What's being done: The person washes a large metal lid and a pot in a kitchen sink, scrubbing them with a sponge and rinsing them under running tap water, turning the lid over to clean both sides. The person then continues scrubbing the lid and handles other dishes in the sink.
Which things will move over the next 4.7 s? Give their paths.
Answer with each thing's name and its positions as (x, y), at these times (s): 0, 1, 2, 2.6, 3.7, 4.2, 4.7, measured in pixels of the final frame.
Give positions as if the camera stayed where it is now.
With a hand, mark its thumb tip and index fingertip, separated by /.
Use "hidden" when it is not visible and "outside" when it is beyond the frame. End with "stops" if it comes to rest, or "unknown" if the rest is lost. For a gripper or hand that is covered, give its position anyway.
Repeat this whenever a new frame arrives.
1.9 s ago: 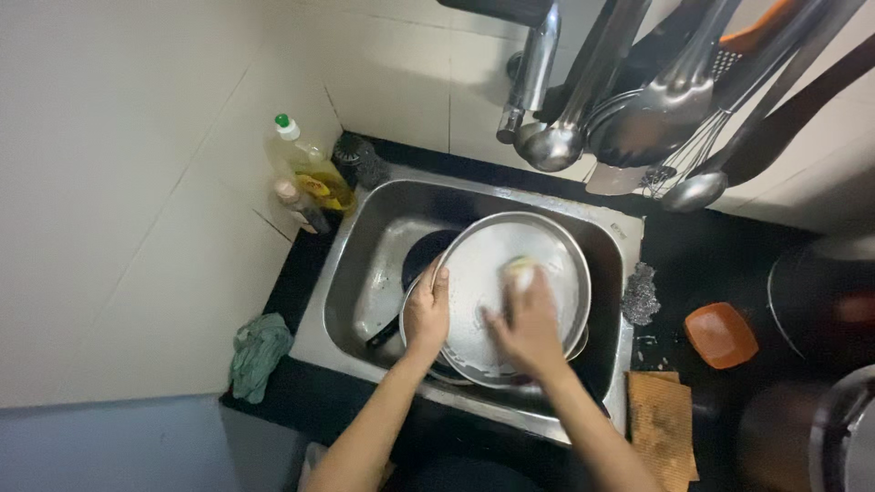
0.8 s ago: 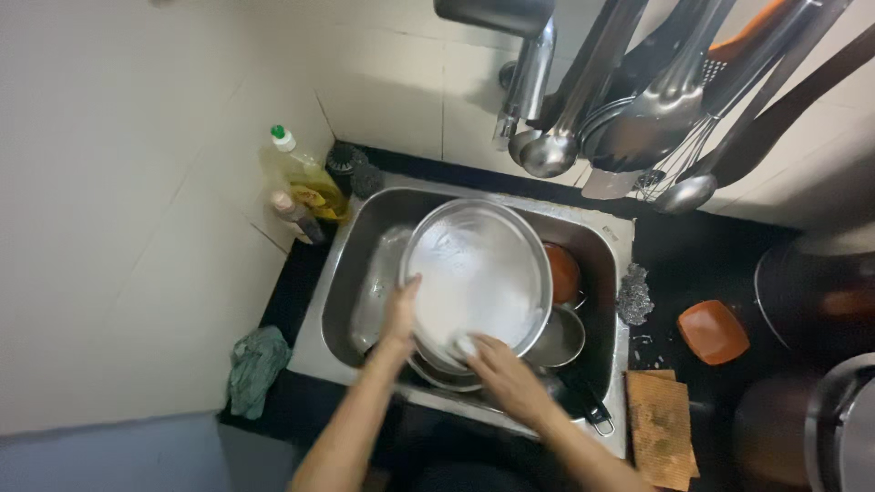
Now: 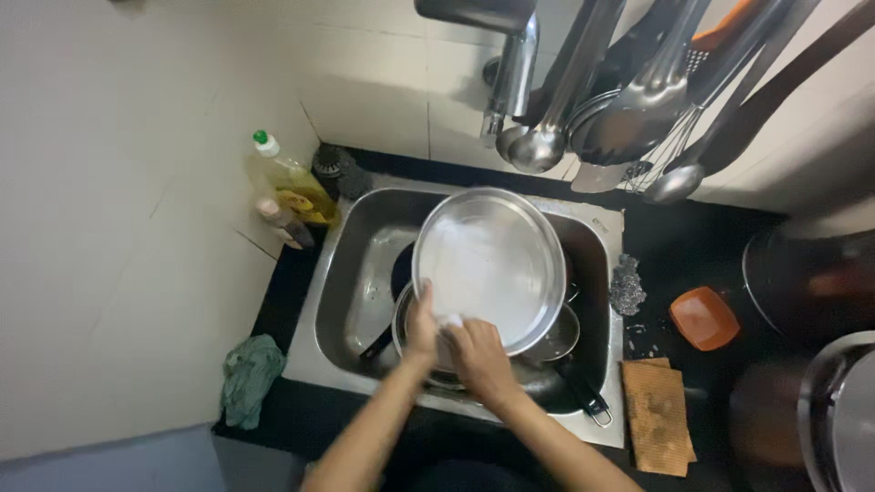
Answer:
large plain steel lid: (489, 271) (481, 288) (475, 285) (476, 274) (477, 286) (482, 290) (493, 297)
yellow sponge: (453, 323) (481, 353) (499, 344) (463, 332) (499, 348) (520, 340) (558, 248)
left hand: (425, 286)/(441, 283) (432, 284)/(437, 271) (428, 283)/(426, 272) (426, 279)/(416, 266) (436, 281)/(418, 265) (435, 269)/(415, 252) (475, 303)/(477, 295)
right hand: (465, 352)/(455, 335) (482, 368)/(475, 354) (495, 361)/(484, 346) (469, 354)/(463, 336) (494, 364)/(483, 350) (514, 345)/(512, 342) (540, 267)/(547, 251)

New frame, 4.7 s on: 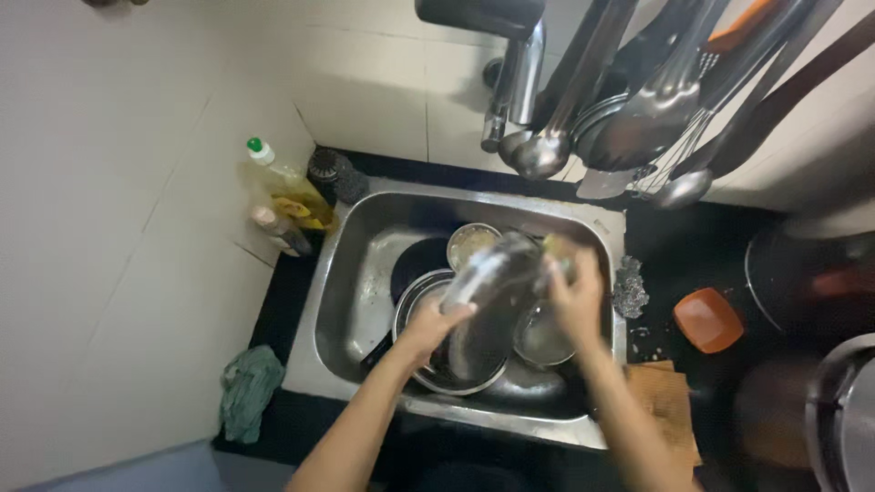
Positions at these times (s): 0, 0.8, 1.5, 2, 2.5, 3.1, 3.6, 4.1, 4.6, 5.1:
large plain steel lid: (492, 301) (509, 299) (487, 296) (498, 319) (495, 303) (501, 305) (503, 309) (494, 316) (487, 316) (461, 327)
yellow sponge: (558, 251) (479, 305) (534, 283) (504, 260) (473, 314) (543, 263) (552, 256) (543, 251) (531, 259) (470, 287)
left hand: (474, 308)/(476, 299) (452, 288)/(478, 289) (436, 280)/(463, 276) (497, 342)/(497, 338) (485, 349)/(480, 342) (482, 348)/(476, 344) (480, 348)/(476, 338) (477, 349)/(476, 334) (473, 350)/(470, 333) (466, 341)/(456, 325)
right hand: (541, 271)/(547, 254) (478, 318)/(480, 287) (517, 302)/(526, 269) (514, 277)/(497, 265) (491, 310)/(489, 294) (535, 273)/(522, 259) (541, 262)/(527, 248) (536, 259)/(529, 237) (518, 275)/(513, 253) (485, 293)/(483, 267)

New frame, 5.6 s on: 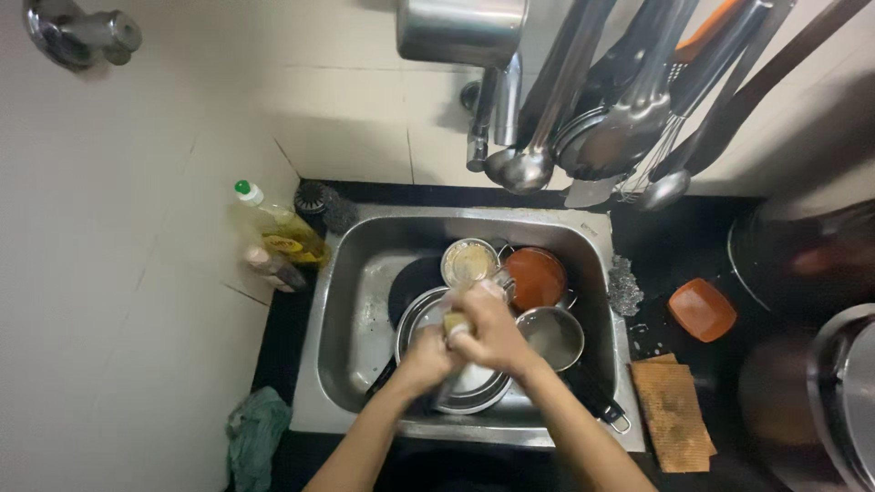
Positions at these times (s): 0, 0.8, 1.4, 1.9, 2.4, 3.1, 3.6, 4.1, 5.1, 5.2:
large plain steel lid: (462, 348) (460, 312) (470, 321) (433, 298) (435, 285) (440, 306) (447, 298) (463, 285) (461, 284) (455, 286)
yellow sponge: (455, 324) (634, 310) (637, 328) stops
chrome tap handle: (477, 152) (477, 152) (477, 152) (462, 138) stops
left hand: (462, 361)/(461, 348) (447, 334)/(445, 327) (465, 336)/(455, 327) (472, 146)/(448, 165) (458, 145)/(447, 162) (461, 281)/(461, 275) (478, 302)/(473, 278) (483, 304)/(467, 268) (484, 308)/(480, 277) (482, 310)/(475, 275)
right hand: (469, 322)/(467, 291) (630, 305)/(634, 298) (489, 305)/(488, 287) (448, 281)/(453, 273) (447, 263)/(448, 258) (441, 269)/(451, 256) (455, 248)/(460, 227) (465, 229)/(464, 231) (463, 231)/(457, 226) (458, 233)/(452, 225)

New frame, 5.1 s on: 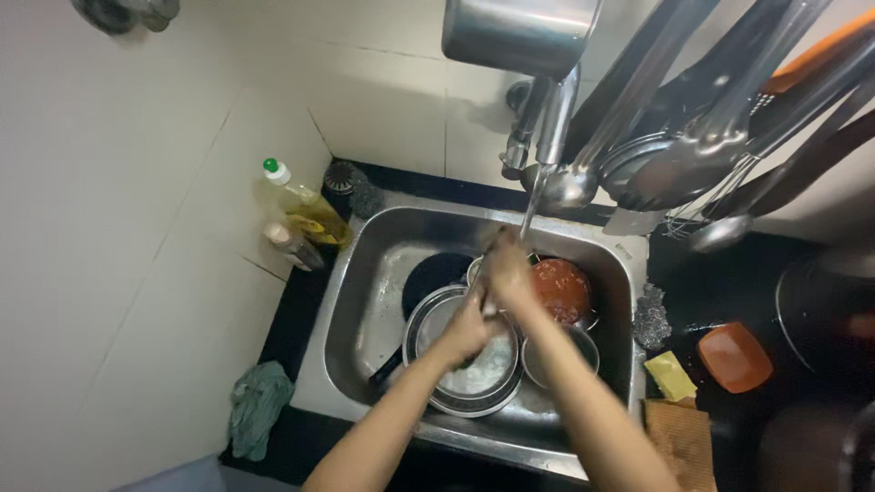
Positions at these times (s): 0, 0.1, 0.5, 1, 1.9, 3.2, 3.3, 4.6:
large plain steel lid: (487, 298) (480, 299) (480, 308) (487, 316) (532, 337) (521, 309) (502, 315) (516, 336)
left hand: (508, 326)/(507, 293) (505, 329)/(503, 291) (506, 331)/(499, 295) (481, 328)/(471, 280) (482, 292)/(483, 288) (507, 297)/(484, 256) (494, 290)/(476, 257) (463, 315)/(466, 308)
right hand: (497, 243)/(492, 237) (493, 246)/(487, 236) (497, 240)/(492, 234) (497, 243)/(494, 251) (582, 317)/(572, 308) (487, 272)/(501, 255) (471, 284)/(485, 259) (556, 375)/(590, 331)

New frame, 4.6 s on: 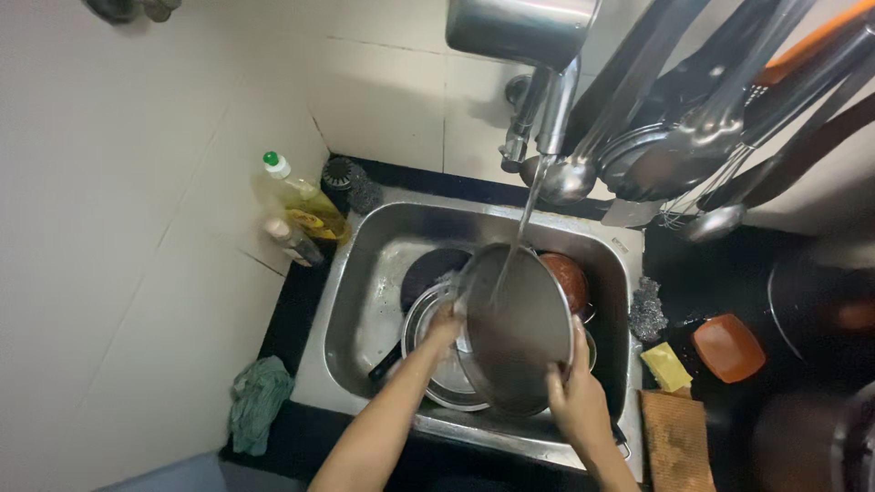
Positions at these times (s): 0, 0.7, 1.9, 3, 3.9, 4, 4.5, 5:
large plain steel lid: (514, 329) (488, 323) (576, 336) outside hidden hidden hidden hidden
embossed steel plate: (440, 350) (440, 350) (440, 350) (440, 350) (440, 350) (440, 350) (456, 326) (456, 321)
small plain steel plate: (446, 348) (446, 348) (446, 348) (446, 348) (446, 348) (446, 348) (446, 348) (466, 338)
left hand: (461, 310)/(464, 304) (422, 300)/(421, 292) (481, 251)/(477, 225) (450, 358)/(453, 349) (431, 360)/(433, 349) (433, 364)/(436, 351) (427, 361)/(426, 340) (422, 354)/(413, 344)
right hand: (554, 366)/(586, 322) (535, 358)/(548, 334) (635, 410)/(639, 391) outside (824, 437)/(830, 422) (654, 382)/(652, 370) (510, 386)/(510, 371) (513, 386)/(512, 370)

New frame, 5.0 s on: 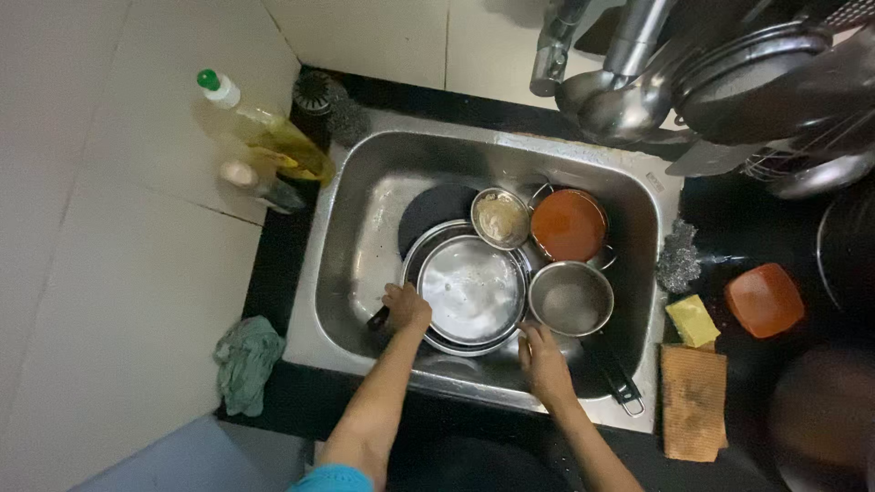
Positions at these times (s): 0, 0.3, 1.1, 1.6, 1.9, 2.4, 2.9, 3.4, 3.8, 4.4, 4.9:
yellow sponge: (692, 321) (692, 321) (692, 321) (692, 321) (692, 321) (692, 321) (692, 321) (692, 321) (719, 308) (747, 283) (616, 272)
embossed steel plate: (468, 288) (469, 289) (467, 255) (511, 292) (520, 293) (378, 269) (421, 267) (455, 279) (490, 298) (553, 310) (540, 298)
small plain steel plate: (470, 288) (469, 288) (475, 266) (523, 320) (514, 316) (518, 299) (485, 311) (556, 349) (556, 349) (556, 349) hidden
left hand: (420, 299)/(410, 289) (421, 294)/(409, 279) (424, 276)/(431, 261) (446, 288)/(444, 280) (453, 279)/(440, 275) (323, 270)/(326, 238) (323, 269)/(309, 249) (363, 282)/(340, 254) (399, 293)/(387, 263) (458, 320)/(486, 295) (441, 271)/(424, 245)
right hand: (520, 341)/(520, 324) (524, 342)/(521, 323) (518, 340)/(516, 320) (534, 316)/(551, 297) (529, 311)/(542, 303) (542, 310)/(542, 314) (502, 315)/(506, 319) (640, 310)/(650, 300) (711, 317)/(745, 291) (750, 278)/(753, 280) (623, 283)/(627, 262)

